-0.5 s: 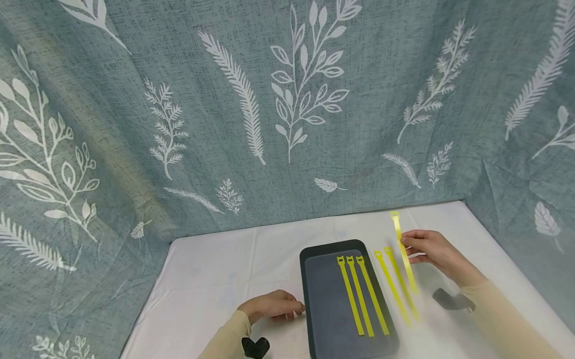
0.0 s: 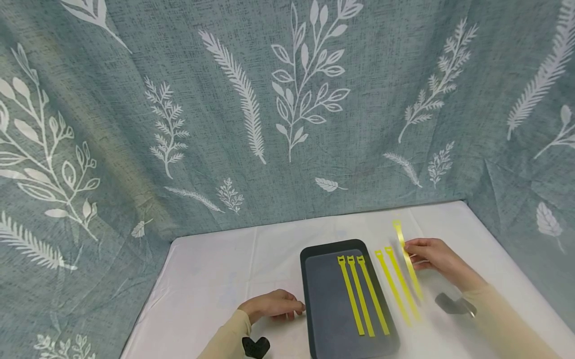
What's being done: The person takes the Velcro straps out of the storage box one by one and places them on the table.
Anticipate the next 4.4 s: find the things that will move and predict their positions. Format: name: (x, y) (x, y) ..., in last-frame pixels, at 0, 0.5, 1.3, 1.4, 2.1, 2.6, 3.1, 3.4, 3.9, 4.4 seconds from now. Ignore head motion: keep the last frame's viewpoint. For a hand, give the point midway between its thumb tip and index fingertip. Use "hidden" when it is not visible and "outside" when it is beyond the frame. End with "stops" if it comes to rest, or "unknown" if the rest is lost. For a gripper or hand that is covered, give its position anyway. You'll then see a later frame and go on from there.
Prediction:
yellow Velcro strap: (409, 262) (411, 271) stops
right hand: (389, 246) (391, 255) (395, 263) (395, 263) (397, 261) (396, 260) (389, 251) (377, 236) (350, 234) (338, 257)

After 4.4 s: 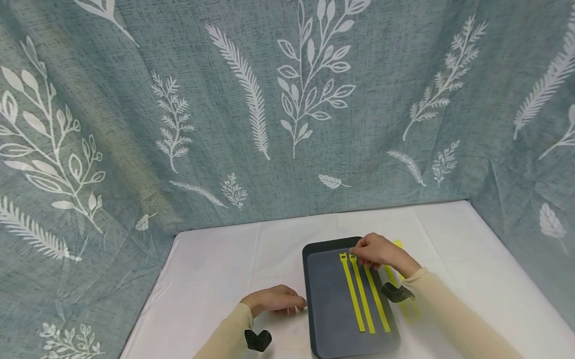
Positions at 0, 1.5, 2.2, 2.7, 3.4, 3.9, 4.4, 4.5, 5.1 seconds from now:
yellow Velcro strap: (352, 291) (348, 293) (347, 291) (349, 289) (341, 279) (340, 272) (345, 262) (347, 260) (353, 244)
right hand: (341, 254) (329, 284) (330, 282) (330, 277) (320, 261) (318, 252) (323, 244) (325, 242) (338, 228)

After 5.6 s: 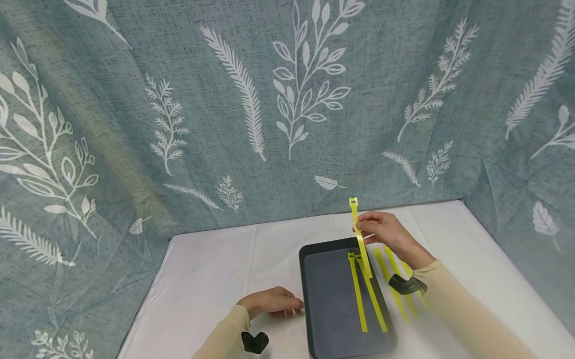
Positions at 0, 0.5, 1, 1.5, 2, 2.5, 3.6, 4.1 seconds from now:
yellow Velcro strap: (360, 238) (376, 229) (399, 225) (417, 230) (424, 246) (424, 257) (420, 266) (420, 267)
right hand: (344, 222) (358, 214) (379, 208) (394, 214) (399, 229) (401, 242) (399, 249) (397, 249)

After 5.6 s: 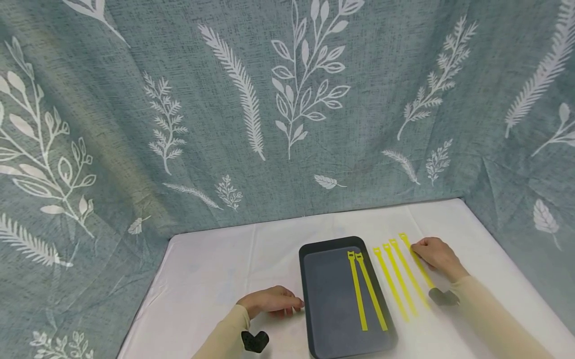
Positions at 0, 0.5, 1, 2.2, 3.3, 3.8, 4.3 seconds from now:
right hand: (399, 249) (400, 249) (398, 248) (345, 241) (338, 266) (334, 268) (333, 270)

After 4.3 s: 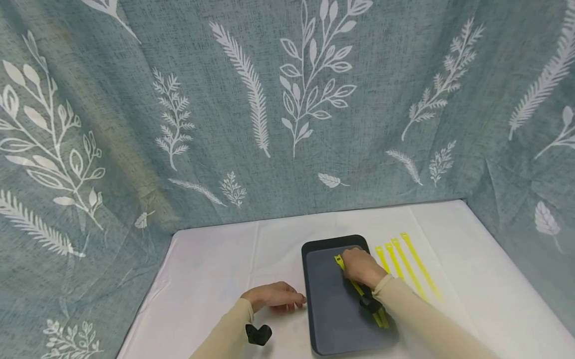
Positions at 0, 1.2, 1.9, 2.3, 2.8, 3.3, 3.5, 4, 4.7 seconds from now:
yellow Velcro strap: (358, 289) (344, 282) (339, 257) (349, 256) (363, 242) (379, 228) (388, 226) (412, 225) (434, 237)
right hand: (335, 268) (329, 260) (330, 243) (333, 237) (345, 222) (361, 210) (369, 208) (389, 206) (407, 216)

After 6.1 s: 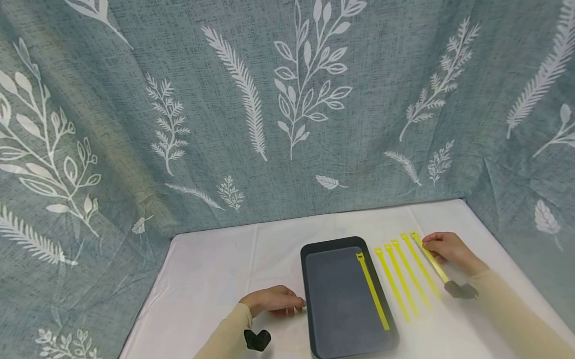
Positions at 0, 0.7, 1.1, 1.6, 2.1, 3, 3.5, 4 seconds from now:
yellow Velcro strap: (373, 290) (373, 290) (373, 290) (373, 290) (373, 290) (373, 290) (372, 293) (356, 293)
right hand: (408, 242) (407, 244) (406, 245) (407, 245) (403, 236) (350, 269) (344, 272) (342, 269)

